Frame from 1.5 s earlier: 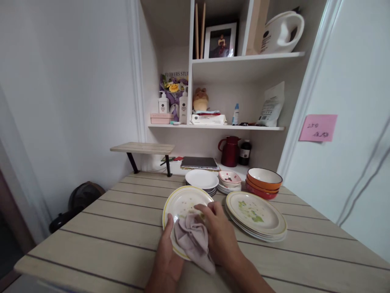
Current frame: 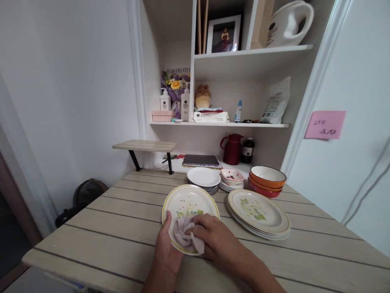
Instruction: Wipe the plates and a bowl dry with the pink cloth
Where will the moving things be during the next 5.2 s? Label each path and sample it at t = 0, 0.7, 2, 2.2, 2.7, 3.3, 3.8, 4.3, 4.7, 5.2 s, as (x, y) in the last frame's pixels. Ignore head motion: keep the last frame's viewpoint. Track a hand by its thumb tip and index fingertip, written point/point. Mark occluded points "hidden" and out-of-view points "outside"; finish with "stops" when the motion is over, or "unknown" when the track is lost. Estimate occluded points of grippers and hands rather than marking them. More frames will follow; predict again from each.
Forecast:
yellow-rimmed floral plate: (191, 219) (196, 222) (187, 214) (197, 220) (190, 214) (189, 216) (197, 224) (201, 227) (190, 215) (196, 219)
pink cloth: (188, 234) (190, 233) (194, 230) (183, 213) (191, 228) (203, 216) (198, 196) (178, 203) (206, 198) (190, 207)
left hand: (174, 210)/(189, 204) (181, 212)/(195, 205) (165, 210)/(184, 201) (175, 210)/(190, 203) (169, 210)/(188, 203) (167, 210)/(186, 201) (179, 211)/(194, 201) (185, 213)/(196, 208) (169, 209)/(187, 200) (174, 210)/(188, 203)
right hand: (200, 243)/(187, 237) (206, 236)/(195, 231) (200, 241)/(190, 233) (189, 226)/(178, 214) (200, 241)/(190, 231) (209, 227)/(201, 217) (202, 205)/(195, 193) (183, 213)/(173, 202) (211, 208)/(202, 200) (196, 219)/(184, 202)

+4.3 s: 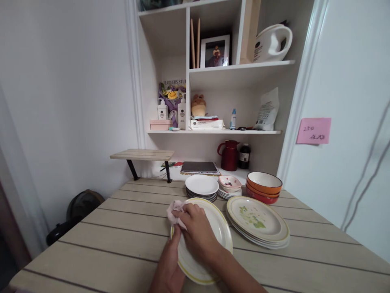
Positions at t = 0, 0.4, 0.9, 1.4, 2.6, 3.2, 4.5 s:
yellow-rimmed floral plate: (201, 239) (189, 227) (195, 231) (187, 224) (198, 235) (182, 219) (182, 223)
pink cloth: (177, 214) (205, 208) (188, 218) (181, 232) (179, 219) (185, 237) (192, 231)
left hand: (184, 225)/(195, 219) (168, 221)/(186, 210) (173, 222)/(187, 214) (167, 221)/(182, 215) (178, 222)/(193, 212) (161, 221)/(177, 213) (162, 221)/(179, 213)
right hand: (182, 224)/(172, 213) (210, 218)/(201, 209) (195, 230)/(183, 212) (190, 246)/(176, 230) (187, 228)/(176, 210) (190, 249)/(178, 232) (199, 241)/(185, 228)

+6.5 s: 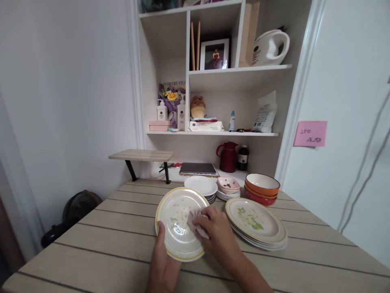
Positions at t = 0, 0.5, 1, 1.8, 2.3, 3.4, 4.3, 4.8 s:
yellow-rimmed floral plate: (183, 223) (192, 230) (191, 230) (204, 245) (189, 228) (184, 223) (190, 227) (184, 226)
pink cloth: (198, 222) (205, 209) (184, 234) (182, 222) (207, 212) (191, 240) (187, 243) (200, 217)
left hand: (161, 220)/(182, 210) (171, 221)/(189, 214) (170, 224)/(185, 216) (184, 226)/(199, 219) (165, 221)/(187, 212) (160, 222)/(179, 214) (167, 222)/(186, 215) (162, 222)/(182, 209)
right hand: (198, 230)/(192, 224) (204, 217)/(197, 208) (185, 244)/(175, 236) (185, 227)/(175, 214) (207, 219)/(200, 209) (186, 247)/(179, 239) (188, 255)/(177, 246) (200, 222)/(195, 213)

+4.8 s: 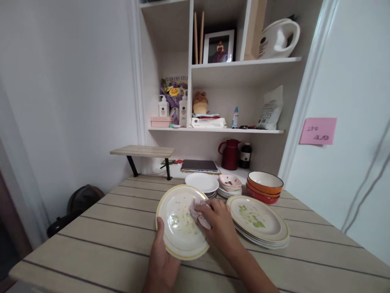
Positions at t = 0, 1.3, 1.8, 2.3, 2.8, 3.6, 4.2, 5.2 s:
yellow-rimmed floral plate: (184, 221) (193, 230) (181, 220) (184, 223) (198, 232) (193, 228) (179, 222) (179, 219)
pink cloth: (200, 213) (197, 210) (173, 229) (195, 207) (178, 218) (178, 222) (173, 236) (213, 218)
left hand: (162, 217)/(182, 205) (173, 219)/(188, 210) (159, 221)/(171, 211) (164, 216)/(180, 206) (174, 220)/(189, 212) (172, 220)/(185, 213) (162, 222)/(173, 215) (157, 219)/(168, 208)
right hand: (200, 218)/(195, 210) (198, 219)/(190, 205) (175, 251)/(168, 223) (200, 219)/(191, 205) (186, 231)/(174, 214) (186, 236)/(174, 215) (184, 250)/(167, 231) (205, 208)/(201, 206)

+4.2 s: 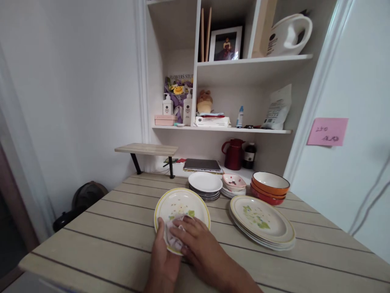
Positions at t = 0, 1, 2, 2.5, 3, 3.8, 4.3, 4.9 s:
yellow-rimmed floral plate: (182, 221) (183, 217) (193, 218) (238, 206) (275, 223) (270, 218) (269, 216) (262, 213)
pink cloth: (176, 234) (217, 218) (212, 231) (208, 240) stops
left hand: (165, 220)/(176, 213) (161, 217)/(172, 206) (168, 214)/(183, 204) (164, 215)/(167, 205) (188, 219)/(185, 211) (199, 234)/(196, 220) (202, 236)/(198, 221) (195, 229)/(187, 214)
right hand: (188, 249)/(171, 229) (210, 207)/(205, 204) (208, 210)/(201, 207) (253, 214)/(260, 225) (292, 232)/(303, 246) (300, 228)/(309, 224) (297, 227)/(300, 221) (289, 234)/(304, 221)

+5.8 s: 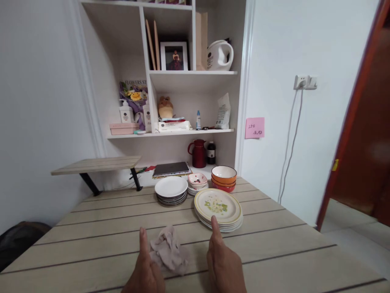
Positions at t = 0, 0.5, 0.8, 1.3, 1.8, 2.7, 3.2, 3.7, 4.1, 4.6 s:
left hand: (148, 257)/(136, 233) (151, 260)/(147, 233) (147, 259)/(150, 233) stops

